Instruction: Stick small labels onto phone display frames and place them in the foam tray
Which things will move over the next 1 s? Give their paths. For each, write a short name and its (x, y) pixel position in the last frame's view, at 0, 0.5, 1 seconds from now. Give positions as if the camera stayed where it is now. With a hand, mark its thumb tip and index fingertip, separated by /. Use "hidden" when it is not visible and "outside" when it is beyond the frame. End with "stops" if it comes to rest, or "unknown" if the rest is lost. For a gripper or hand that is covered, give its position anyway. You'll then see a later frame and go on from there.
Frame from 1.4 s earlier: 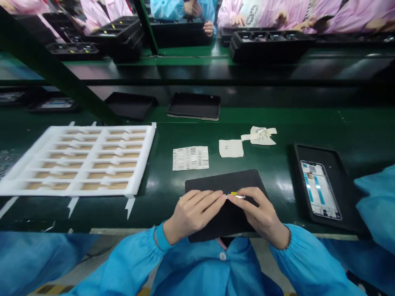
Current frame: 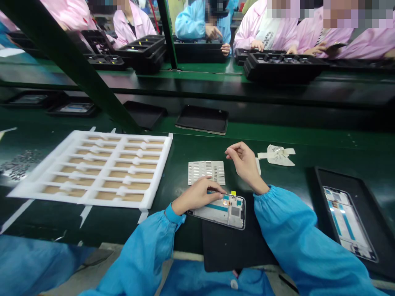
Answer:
phone display frame with blue strips: (218, 210) (240, 220) (233, 232)
left hand: (223, 195)/(227, 196) (229, 221)/(239, 217) (223, 232)/(230, 230)
right hand: (228, 149)/(228, 152) (251, 218)/(256, 217) (243, 228)/(242, 231)

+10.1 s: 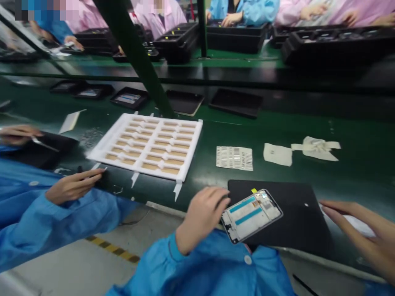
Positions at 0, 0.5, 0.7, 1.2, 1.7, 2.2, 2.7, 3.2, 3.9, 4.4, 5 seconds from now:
phone display frame with blue strips: (251, 215) (252, 215) (252, 214) (249, 213) (249, 213) (252, 214) (251, 201) (258, 203) (269, 204) (268, 203) (261, 195)
left hand: (224, 199)/(225, 194) (241, 200)/(239, 203) (244, 194)/(241, 196) (253, 177)/(251, 161) (252, 176)/(251, 162) (252, 190)/(248, 188) (246, 192)/(246, 187) (258, 205)/(262, 197) (267, 202)/(269, 202) (270, 201)/(270, 203) (262, 194)/(269, 193)

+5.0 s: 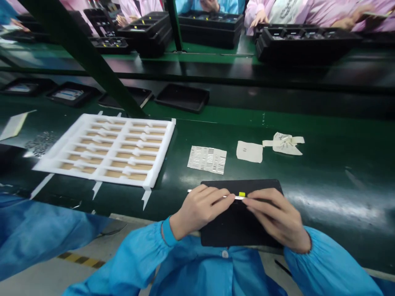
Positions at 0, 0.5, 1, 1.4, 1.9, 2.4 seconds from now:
phone display frame with blue strips: (227, 198) (219, 195) (217, 194) (215, 193) (229, 203) (220, 209)
left hand: (225, 198)/(234, 196) (224, 181)/(229, 181) (224, 181)/(227, 181) (224, 180)/(227, 180) (220, 208)/(229, 202) (213, 211)/(219, 208)
right hand: (253, 201)/(243, 197) (219, 152)/(217, 155) (219, 150)/(217, 154) (220, 145)/(218, 148) (241, 207)/(239, 204) (230, 210)/(226, 207)

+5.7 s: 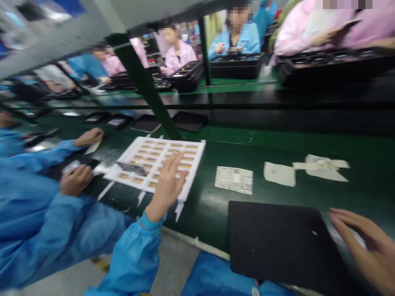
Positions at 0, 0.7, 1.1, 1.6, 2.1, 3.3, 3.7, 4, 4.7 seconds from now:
small white backing paper: (280, 173) (280, 173) (280, 173) (280, 173) (280, 173) (280, 173) (273, 172) stops
crumpled white paper with tape: (325, 168) (320, 161) (320, 163) (324, 164) (319, 167) stops
left hand: (184, 173)/(183, 156) (338, 190)/(329, 172) (337, 192)/(329, 175) (321, 179)/(326, 176) (282, 195)/(283, 193) (272, 191)/(272, 199) (276, 196)/(274, 182) stops

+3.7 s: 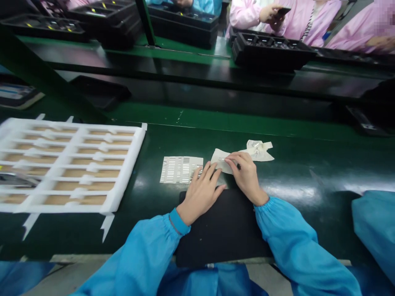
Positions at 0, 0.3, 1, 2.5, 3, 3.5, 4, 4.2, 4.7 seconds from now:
small white backing paper: (222, 160) (220, 159) (222, 159) (230, 166) (226, 167) stops
left hand: (224, 185)/(223, 170) (223, 185)/(222, 169) (223, 184)/(222, 169) (243, 185)/(241, 172) (248, 166)/(246, 164) (263, 174)/(259, 160) (257, 169)/(254, 158) (255, 168)/(253, 157) (248, 154)/(249, 153)
right hand: (229, 161)/(225, 162) (222, 163)/(221, 164) (225, 168)/(220, 163) (269, 151)/(263, 149) (266, 152)/(263, 150) (265, 151)/(260, 152) (262, 150)/(259, 150) (262, 148)/(262, 149) (268, 148)/(266, 146)

